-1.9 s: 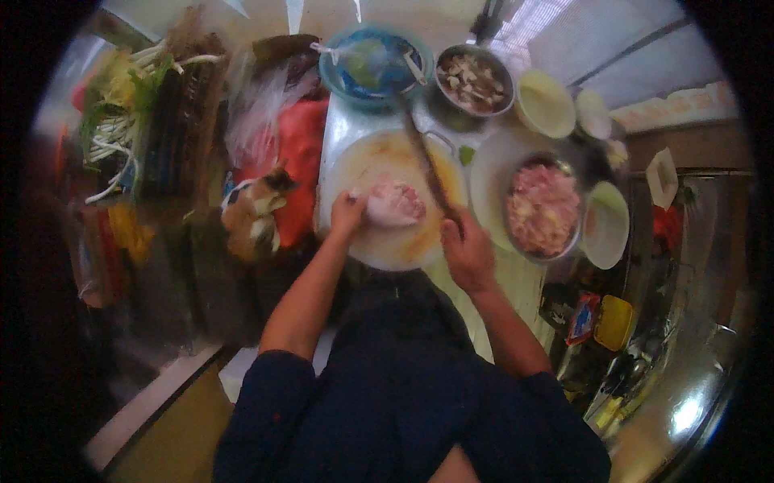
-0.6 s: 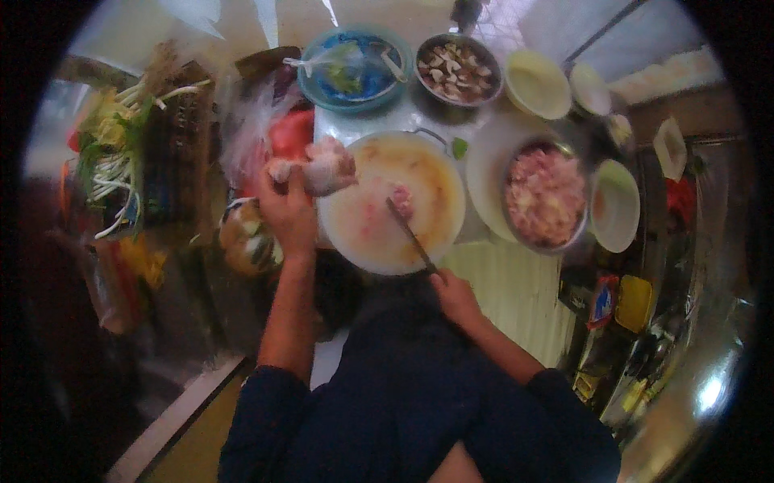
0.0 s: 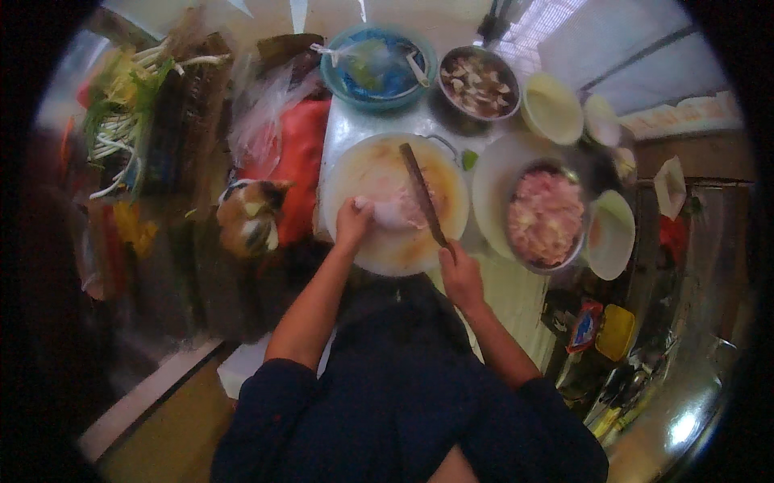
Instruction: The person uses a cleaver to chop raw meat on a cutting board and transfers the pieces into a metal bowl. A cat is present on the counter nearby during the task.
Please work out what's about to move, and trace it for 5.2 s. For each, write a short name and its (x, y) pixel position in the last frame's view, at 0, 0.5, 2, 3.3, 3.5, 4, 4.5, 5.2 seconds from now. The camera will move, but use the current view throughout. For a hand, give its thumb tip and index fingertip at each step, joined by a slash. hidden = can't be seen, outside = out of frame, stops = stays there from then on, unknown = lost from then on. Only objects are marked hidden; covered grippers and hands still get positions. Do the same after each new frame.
dark metal cleaver: (422, 193) (435, 218) (373, 153) (352, 173) (367, 213) (361, 200) (375, 215) (380, 214)
raw chicken leg: (393, 209) (402, 200) (370, 198) (368, 198) (376, 203) (374, 206) (381, 200) (381, 200)
left hand: (371, 206)/(368, 202) (391, 188)/(393, 177) (361, 190)/(357, 185) (350, 201)/(346, 198) (348, 206)/(344, 201) (347, 206)/(334, 204) (294, 266)/(290, 270) (272, 311)/(265, 307)
right hand: (442, 250)/(443, 245) (452, 268)/(453, 263) (376, 199)/(381, 194) (365, 213)/(373, 218) (384, 253)/(390, 256) (378, 240)/(386, 242) (398, 254)/(404, 257) (403, 251)/(408, 254)

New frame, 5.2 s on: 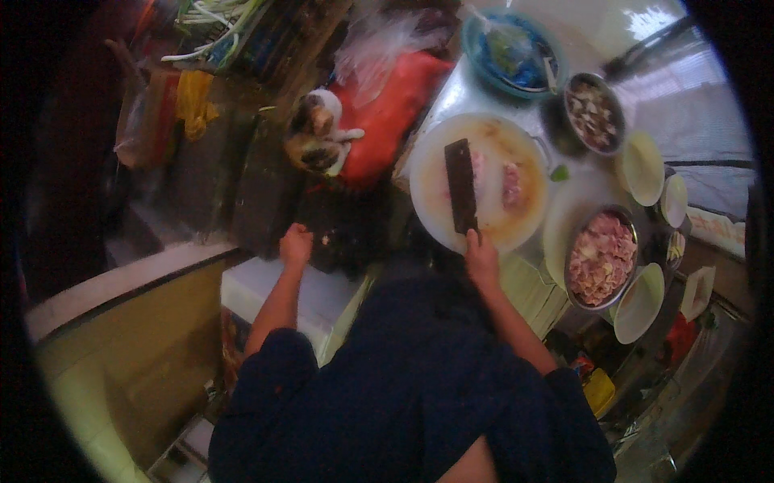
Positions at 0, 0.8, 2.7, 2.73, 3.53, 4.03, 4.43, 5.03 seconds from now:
dark metal cleaver: (462, 187) (502, 207) (481, 176) (482, 175) (527, 140) (479, 178) (506, 165) (478, 176)
raw chicken leg: (476, 173) (469, 182) (465, 178) (466, 176) (471, 177) (466, 171) (468, 176) (444, 158)
left hand: (307, 236)/(301, 230) (458, 215)/(450, 191) (453, 163)/(445, 159) (449, 159)/(442, 155) (450, 161)/(443, 152) (453, 157)/(445, 149) (446, 159)/(444, 155) (429, 142)/(423, 136)
right hand: (470, 230)/(470, 235) (504, 255)/(503, 259) (481, 227)/(484, 228) (482, 225)/(485, 227) (523, 220)/(528, 206) (485, 223)/(485, 226) (512, 214)/(506, 223) (483, 222)/(483, 226)

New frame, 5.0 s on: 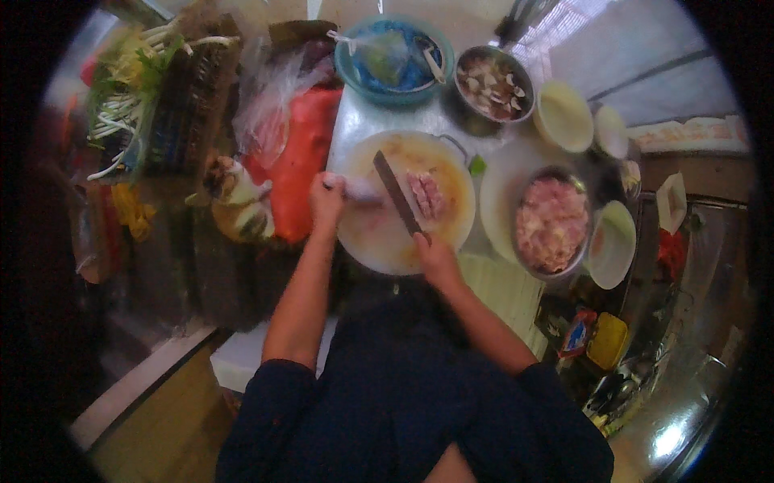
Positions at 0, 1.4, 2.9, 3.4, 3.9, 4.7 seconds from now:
dark metal cleaver: (397, 193) (395, 149) (428, 193) (391, 188) (416, 219) (385, 189)
raw chicken leg: (357, 190) (394, 197) (391, 200) (386, 203) (349, 196) (381, 203)
left hand: (341, 178)/(335, 174) (374, 191)/(366, 184) (375, 202)/(374, 213) (381, 214)/(376, 200) (351, 200)/(345, 191) (380, 211)/(377, 200)
right hand: (416, 236)/(420, 237) (421, 225)/(426, 210) (445, 237)/(448, 236) (407, 230)/(414, 225) (438, 259)/(437, 264) (408, 232)/(415, 234)

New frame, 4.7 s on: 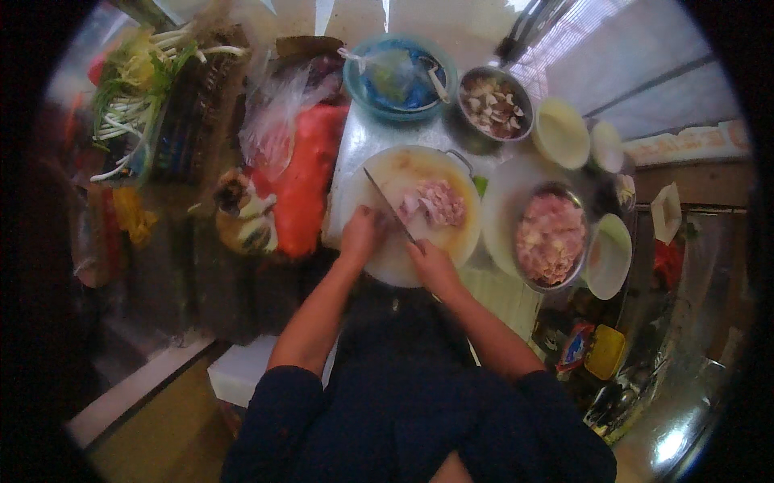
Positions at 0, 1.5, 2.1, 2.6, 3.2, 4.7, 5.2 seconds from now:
dark metal cleaver: (389, 205) (381, 207) (404, 243) (392, 226) (408, 217) (399, 246) (538, 280)
raw chicken leg: (385, 219) (381, 224) (382, 226) (382, 228) (378, 229) (373, 231) (535, 246)
left hand: (384, 226)/(380, 215) (382, 226)/(371, 216) (379, 236)/(373, 222) (386, 242)/(377, 230) (377, 238)/(366, 226) (379, 242)/(366, 223) (501, 275)/(521, 234)
right hand: (412, 248)/(418, 250) (400, 247)/(406, 247) (425, 282)/(429, 285) (412, 264)/(417, 270) (425, 261)/(428, 255) (415, 283)/(424, 293) (526, 321)/(517, 343)

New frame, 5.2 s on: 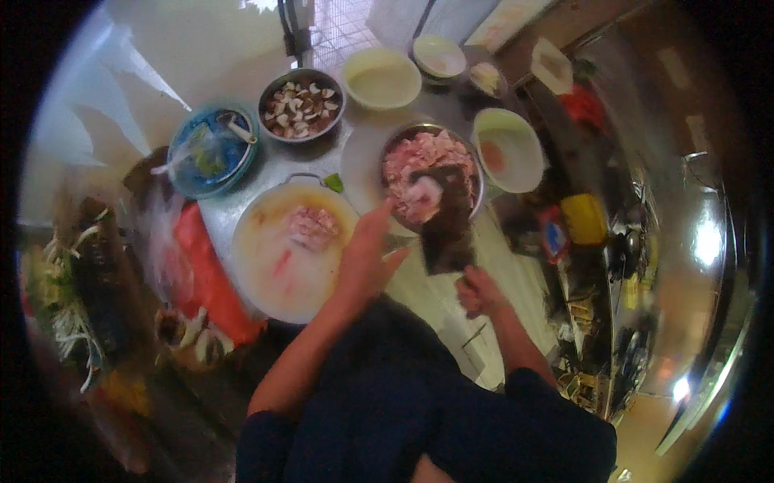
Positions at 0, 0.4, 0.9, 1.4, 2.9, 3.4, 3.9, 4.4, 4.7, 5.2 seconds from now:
dark metal cleaver: (446, 223) (463, 191) (364, 227) (367, 287) (287, 255) (319, 271) (305, 300) (320, 279) (315, 251) (298, 276)
strip of raw chicken: hidden (303, 251) (295, 246) (307, 246) (290, 260) (290, 260) hidden hidden hidden hidden
strip of raw chicken: hidden hidden hidden hidden hidden hidden hidden (302, 228) (286, 250) (286, 268)
left hand: (396, 252)/(382, 206) (313, 266)/(297, 243) (293, 260)/(288, 250) (306, 260)/(303, 251) (284, 271)/(279, 272) (283, 272)/(278, 276) (293, 238)/(290, 230) (300, 243)/(296, 235) (283, 275)/(278, 271) (284, 294)/(279, 288)
right hand: (462, 266)/(469, 290) (461, 239)/(480, 218) (404, 285)/(406, 259) (404, 326)/(402, 306) (333, 287)/(337, 280) (354, 298)/(358, 290) (337, 315)/(342, 308) (337, 292)/(343, 289) (350, 275)/(352, 286) (333, 299)/(335, 286)

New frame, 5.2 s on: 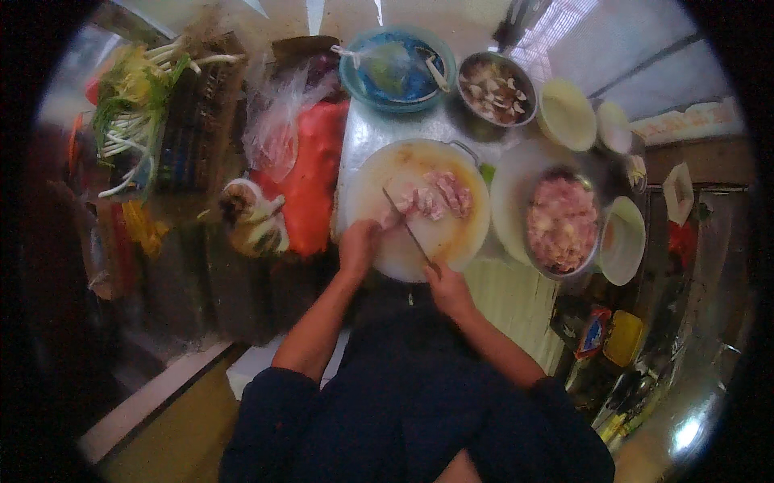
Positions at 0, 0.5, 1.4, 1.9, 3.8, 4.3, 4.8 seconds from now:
dark metal cleaver: (408, 228) (398, 224) (401, 248) (419, 242) (394, 220) (441, 229) (408, 235)
strip of raw chicken: hidden hidden hidden (426, 195) (389, 221) (414, 214) hidden
left hand: (376, 235)/(375, 226) (374, 234)/(374, 227) (404, 181)/(406, 171) (431, 188)/(421, 180) (377, 232)/(372, 227) (401, 231)/(399, 215) (446, 183)/(448, 169)
right hand: (427, 268)/(433, 258) (427, 278)/(429, 267) (430, 283)/(432, 278) (431, 275)/(437, 266) (420, 269)/(423, 258) (461, 276)/(461, 273) (429, 268)/(430, 264)

